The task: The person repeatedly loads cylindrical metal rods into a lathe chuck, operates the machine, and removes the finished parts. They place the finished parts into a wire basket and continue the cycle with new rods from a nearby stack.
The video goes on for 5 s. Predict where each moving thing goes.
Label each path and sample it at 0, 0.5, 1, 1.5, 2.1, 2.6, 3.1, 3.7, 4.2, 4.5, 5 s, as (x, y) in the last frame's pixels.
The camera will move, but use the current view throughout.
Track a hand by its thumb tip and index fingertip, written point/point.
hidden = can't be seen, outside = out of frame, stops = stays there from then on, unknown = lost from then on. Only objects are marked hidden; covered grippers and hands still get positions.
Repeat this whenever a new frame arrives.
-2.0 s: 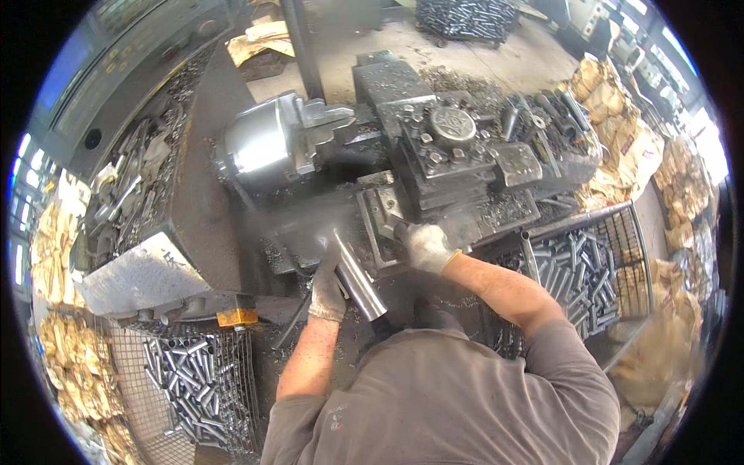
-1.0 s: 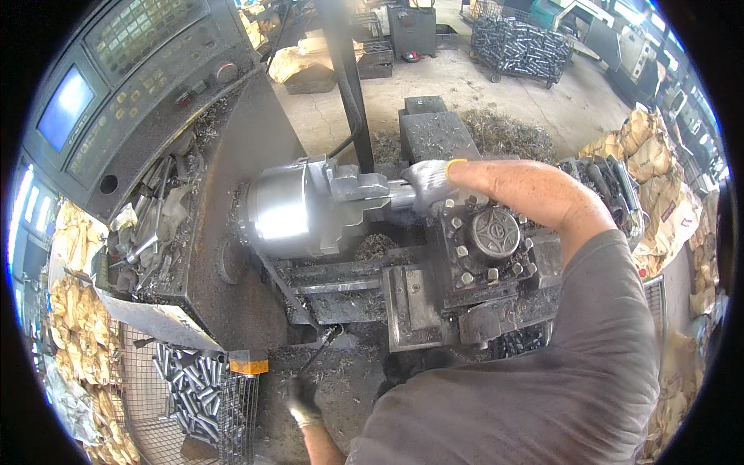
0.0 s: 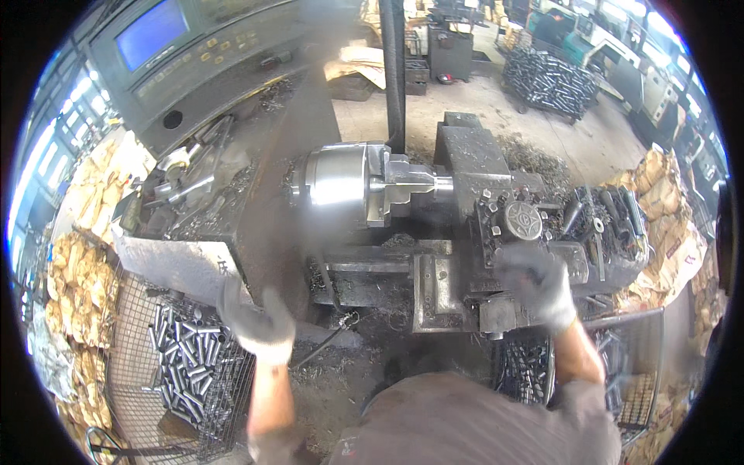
shiny steel tube: hidden hidden hidden hidden hidden hidden hidden (158, 393) outside outside hidden
shiny steel tube: hidden hidden hidden hidden hidden hidden hidden (171, 401) outside outside hidden
left hand: (259, 286)/(235, 271) (290, 101)/(265, 70) outside outside outside (216, 434)/(214, 435) (206, 419)/(205, 417) (192, 414)/(198, 409) outside outside unknown
right hand: (505, 275)/(500, 259) (466, 352)/(462, 337) (398, 372)/(395, 370) (329, 434)/(330, 430) (286, 440)/(286, 436) (208, 385)/(206, 379) (203, 378)/(202, 373) (180, 396)/(178, 394) outside outside unknown

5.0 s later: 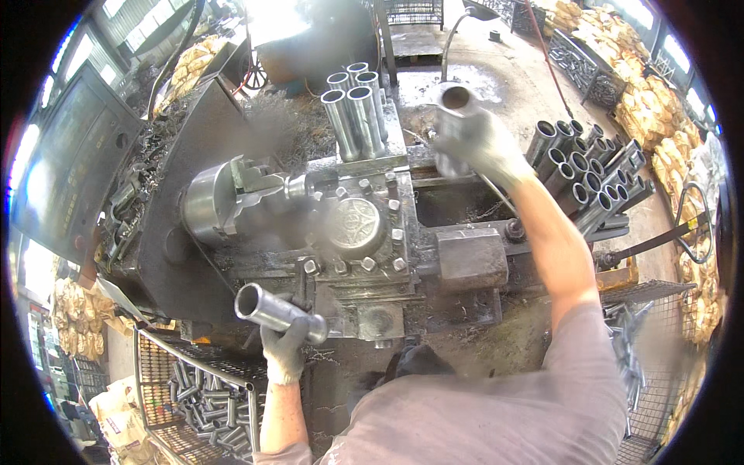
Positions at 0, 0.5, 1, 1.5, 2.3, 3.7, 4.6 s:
shiny steel tube: (455, 130) (396, 117) stops
shiny steel tube: (279, 314) (318, 294) (311, 290) (311, 290) (311, 290) (319, 270) (276, 306)
shiny steel tube: (295, 186) (295, 186) (295, 186) (295, 186) (333, 165) (382, 318) (382, 318)
left hand: (306, 322)/(291, 297) (343, 305)/(331, 289) (244, 254)/(225, 227) (242, 206)/(215, 182) (257, 195)/(241, 176) (331, 281)/(306, 250) (289, 260)/(306, 257)
right hand: (442, 146)/(448, 131) (410, 144)/(417, 137) (328, 145)/(330, 135) (327, 152)/(335, 148) (377, 163)/(370, 136) (395, 351)/(402, 330) (273, 351)/(286, 308)

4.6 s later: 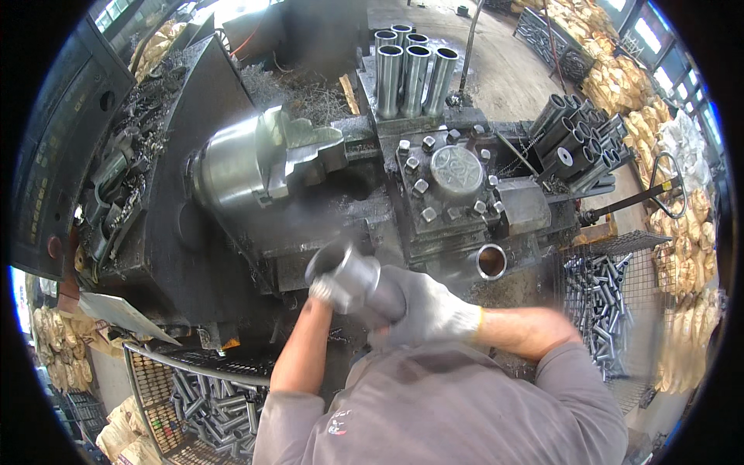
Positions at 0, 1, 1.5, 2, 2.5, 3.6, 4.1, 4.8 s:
shiny steel tube: (355, 282) (348, 149) (347, 145) (347, 145) (347, 145) hidden hidden hidden
shiny steel tube: (477, 265) (477, 265) (477, 265) (477, 265) (477, 265) outside outside outside
left hand: (336, 232)/(346, 227) (213, 369)/(234, 362) (210, 363)/(209, 363) (71, 209)/(56, 204) (375, 377)/(367, 370) outside/(496, 462) (565, 456)/(571, 446) unknown
right hand: (375, 334)/(367, 282) (379, 165)/(378, 153) (382, 124)/(378, 91) (543, 234)/(543, 212) (507, 275)/(506, 243) outside outside outside

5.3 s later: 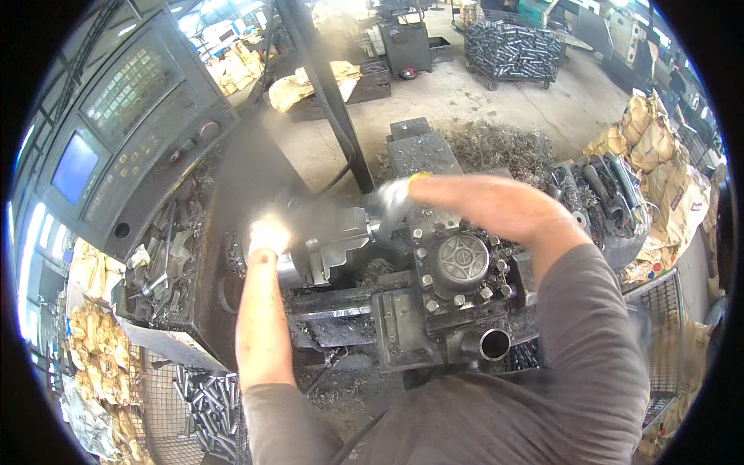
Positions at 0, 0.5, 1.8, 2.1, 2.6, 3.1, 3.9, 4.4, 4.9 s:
shiny steel tube: (372, 228) (390, 223) (578, 397) hidden hidden hidden hidden hidden hidden
shiny steel tube: (484, 345) (484, 345) (484, 345) (477, 345) (360, 374) (342, 286) (390, 225) (375, 233) (375, 233)
steel split sleeve half: hidden hidden (365, 372) (375, 369) (354, 361) (368, 296) hidden hidden hidden
steel split sleeve half: hidden hidden (418, 347) (418, 347) (411, 330) (379, 270) hidden hidden hidden
left hand: (302, 228)/(287, 193) (301, 231)/(278, 205) (344, 341)/(373, 349) (342, 341)/(385, 345) (343, 333)/(361, 334) (395, 304)/(386, 287) (262, 399)/(276, 399) (257, 390)/(264, 387) (214, 237)/(189, 215)
right hand: (395, 223)/(393, 206) (416, 234)/(415, 219) (563, 417)/(580, 400) (465, 345)/(477, 330) (407, 347)/(415, 326) (374, 314)/(359, 254) (414, 242)/(416, 224) (387, 225)/(384, 194) (431, 379)/(428, 366)

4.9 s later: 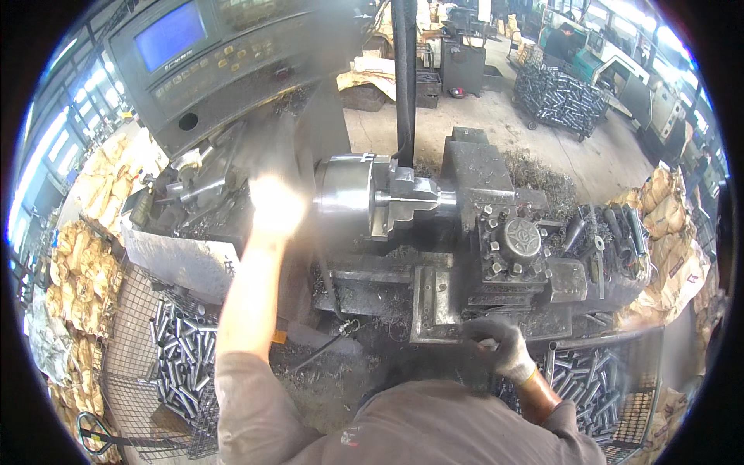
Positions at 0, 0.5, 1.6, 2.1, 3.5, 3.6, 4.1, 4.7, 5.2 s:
left hand: (297, 157)/(281, 126) (368, 246)/(363, 227) outside outside outside outside outside unknown
right hand: (469, 345)/(467, 332) (449, 359)/(443, 346) outside unknown

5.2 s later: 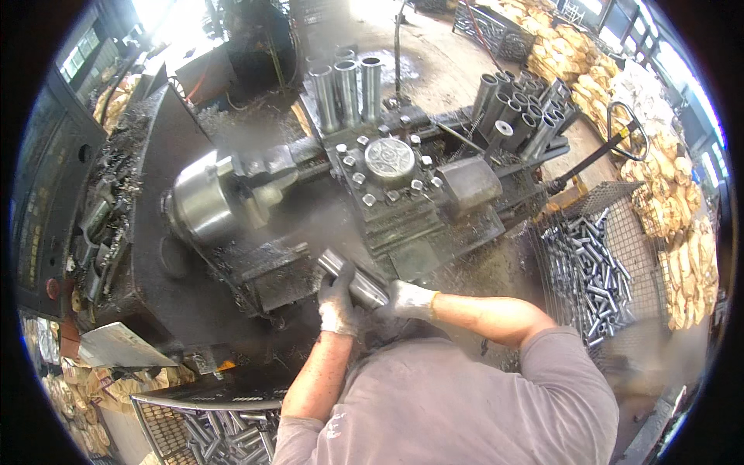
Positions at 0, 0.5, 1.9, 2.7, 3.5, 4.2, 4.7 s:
shiny steel tube: (371, 90) (371, 90) (309, 295) (315, 135) (299, 161) (292, 159) (292, 159)
shiny steel tube: (353, 280) (420, 242) (417, 248) stops
steel split sleeve half: (348, 287) (334, 306) (291, 305) (326, 135) hidden hidden hidden
steel split sleeve half: (362, 277) (362, 269) (362, 262) (318, 121) hidden hidden hidden
left hand: (347, 262)/(347, 259) (298, 280)/(336, 275) (252, 289)/(290, 270) (292, 244)/(294, 236) (213, 383)/(230, 383) (212, 380)/(214, 382) (80, 250)/(56, 240)
right hand: (376, 316)/(384, 308) (406, 269)/(408, 254) (361, 274)/(358, 255) (360, 131)/(327, 102) (316, 178)/(317, 166) (400, 131)/(396, 108) (492, 229)/(491, 214)

